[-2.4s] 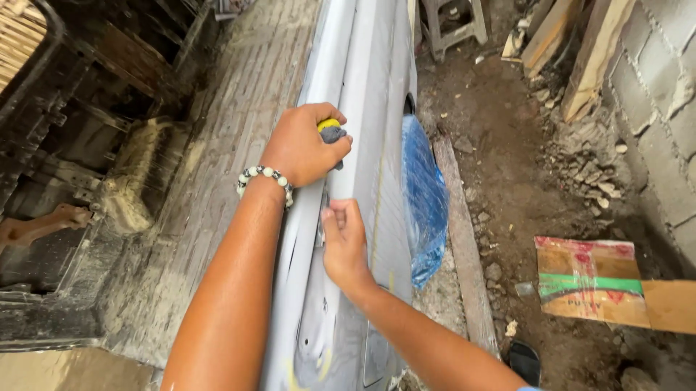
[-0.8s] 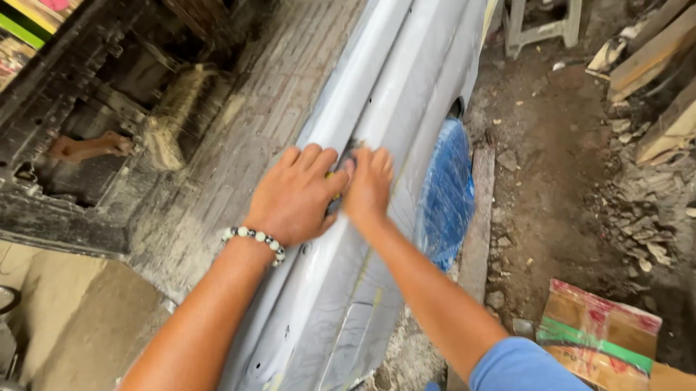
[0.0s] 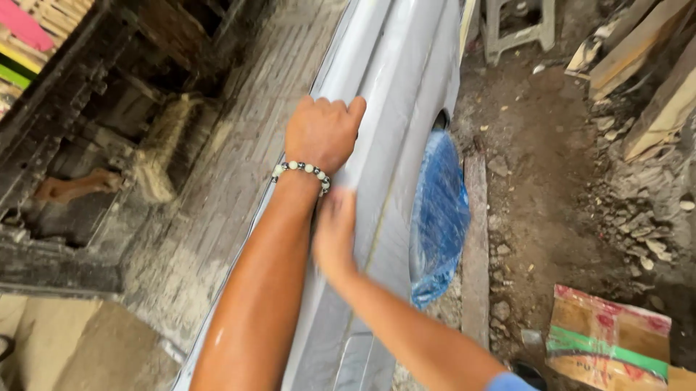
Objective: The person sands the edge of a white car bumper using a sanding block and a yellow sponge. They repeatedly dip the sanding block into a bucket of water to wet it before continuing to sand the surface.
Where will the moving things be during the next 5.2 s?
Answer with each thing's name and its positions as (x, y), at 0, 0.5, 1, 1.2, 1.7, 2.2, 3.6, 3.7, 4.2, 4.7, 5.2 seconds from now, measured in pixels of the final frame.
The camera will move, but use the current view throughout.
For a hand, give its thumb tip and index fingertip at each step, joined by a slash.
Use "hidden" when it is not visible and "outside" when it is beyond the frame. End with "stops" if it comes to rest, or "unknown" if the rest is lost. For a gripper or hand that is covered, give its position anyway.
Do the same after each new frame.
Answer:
yellow and gray sponge: (329, 179) (332, 170) (330, 156) (326, 154) (330, 158) (331, 153) (329, 160) (326, 153) (323, 157) (321, 149) (329, 164)
left hand: (350, 122)/(349, 113) (327, 164)/(330, 152) (337, 165)/(329, 143) (331, 171)/(328, 143) (336, 171)/(328, 145) (337, 168)/(328, 142) (335, 171)/(321, 146) (333, 171)/(323, 145) (334, 167)/(319, 145) (331, 160)/(323, 135) (328, 175)/(329, 150)
right hand: (336, 183)/(334, 181) (344, 160)/(346, 160) (334, 185)/(340, 173) (347, 165)/(350, 154) (340, 181)/(348, 176) (332, 220)/(332, 221) (347, 183)/(350, 182) (347, 176)/(351, 172) (352, 152)/(353, 152) (347, 167)/(349, 164) (360, 123)/(361, 126)

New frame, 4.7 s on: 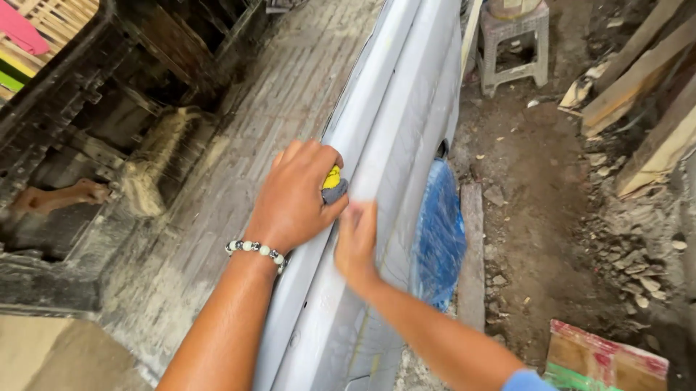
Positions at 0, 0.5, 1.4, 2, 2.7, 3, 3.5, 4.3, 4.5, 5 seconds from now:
yellow and gray sponge: (333, 185) (339, 199) (367, 144) (367, 158) (384, 138) (384, 140) (377, 151) (370, 135) stops
left hand: (342, 195)/(336, 171) (338, 210)/(340, 185) (361, 152)/(370, 131) (359, 149)/(365, 137) (378, 127)/(379, 115) (377, 131)/(378, 122) (370, 142)/(375, 129) (371, 138)/(373, 120) (376, 139)/(372, 121) (365, 145)/(368, 115)
right hand: (351, 197)/(353, 193) (366, 154)/(366, 156) (320, 265)/(327, 262) (367, 165)/(362, 166) (367, 165)/(366, 162) (378, 129)/(384, 130) (361, 182)/(360, 185) (374, 124)/(378, 120) (360, 165)/(371, 149) (354, 191)/(356, 196)

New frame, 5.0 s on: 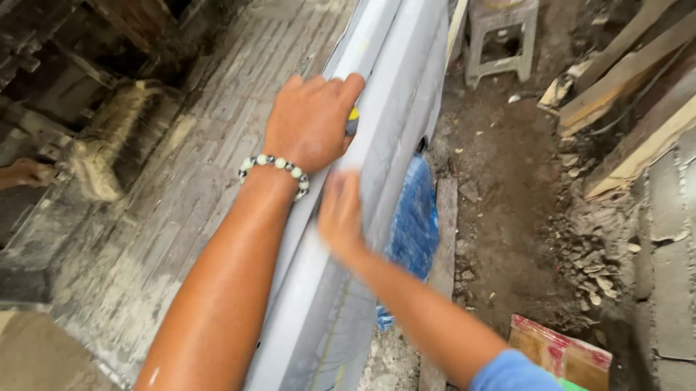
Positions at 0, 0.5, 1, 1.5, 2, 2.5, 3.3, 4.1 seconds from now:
yellow and gray sponge: (352, 121) (362, 128) (358, 126) (347, 146) (371, 111) hidden hidden hidden
left hand: (347, 134)/(351, 102) (369, 135)/(361, 109) (353, 137)/(356, 112) (343, 147)/(347, 124) (389, 119)/(361, 108) (386, 111)/(375, 104) (375, 119)/(381, 105) (380, 112)/(382, 98)
right hand: (333, 181)/(335, 186) (360, 140)/(360, 140) (338, 177)/(346, 169) (345, 157)/(346, 155) (357, 119)/(364, 127) (349, 156)/(352, 159) (357, 132)/(364, 123) (362, 113)/(365, 118)

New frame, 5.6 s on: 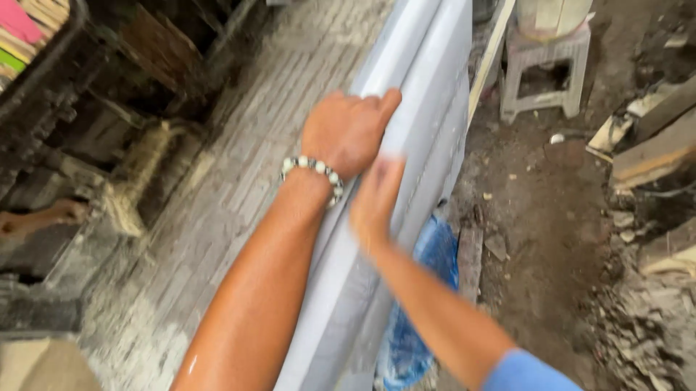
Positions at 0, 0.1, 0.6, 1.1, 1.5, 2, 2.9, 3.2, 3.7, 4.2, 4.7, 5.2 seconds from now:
left hand: (385, 124)/(385, 104) (375, 121)/(383, 109) (383, 120)/(379, 100) (378, 117)/(377, 98) (377, 120)/(375, 92) (382, 108)/(384, 79) (372, 117)/(377, 105) (383, 97)/(393, 87) (399, 88)/(399, 83) (405, 46)/(410, 38) (402, 91)/(405, 70) (411, 86)/(408, 69)
right hand: (373, 164)/(371, 168) (365, 176)/(364, 180) (388, 120)/(385, 122) (369, 150)/(371, 146) (365, 163)/(365, 160) (359, 180)/(360, 177) (382, 137)/(380, 139) (366, 162)/(367, 161) (387, 101)/(388, 108) (369, 144)/(372, 142) (390, 113)/(384, 116) (405, 78)/(404, 83)

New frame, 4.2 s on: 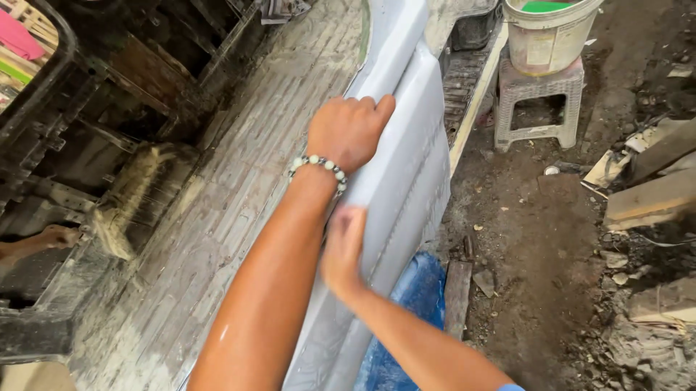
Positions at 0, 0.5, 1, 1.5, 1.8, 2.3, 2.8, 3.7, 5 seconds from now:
yellow and gray sponge: hidden hidden hidden hidden hidden (256, 191) (303, 372) (425, 265) (517, 86)
folded dark sandpaper: hidden hidden hidden hidden hidden (320, 289) (389, 272) (466, 188) (533, 87)
left hand: (377, 118)/(381, 109) (372, 165)/(374, 147) (381, 162)/(377, 147) (376, 173)/(371, 148) (375, 196)/(374, 189) (325, 200)/(324, 195) (332, 315)/(319, 271) (425, 214)/(376, 195) (527, 77)/(522, 84)
right hand: (348, 200)/(352, 198) (370, 168)/(365, 170) (386, 133)/(385, 137) (349, 233)/(347, 232) (391, 158)/(370, 160) (326, 277)/(331, 259) (392, 250)/(385, 244) (473, 173)/(457, 171) (535, 91)/(531, 90)

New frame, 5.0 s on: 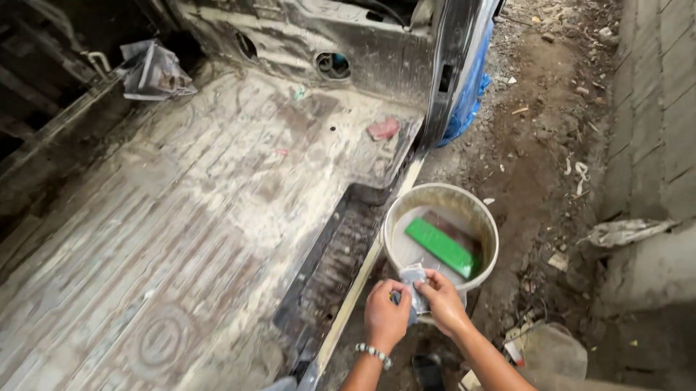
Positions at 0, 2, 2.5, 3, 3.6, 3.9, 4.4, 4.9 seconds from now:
yellow and gray sponge: (396, 296) hidden outside hidden outside outside outside outside
folded dark sandpaper: (414, 288) hidden (292, 305) outside outside outside outside outside
left hand: (408, 291)/(402, 291) (415, 187)/(408, 182) (237, 387)/outside unknown

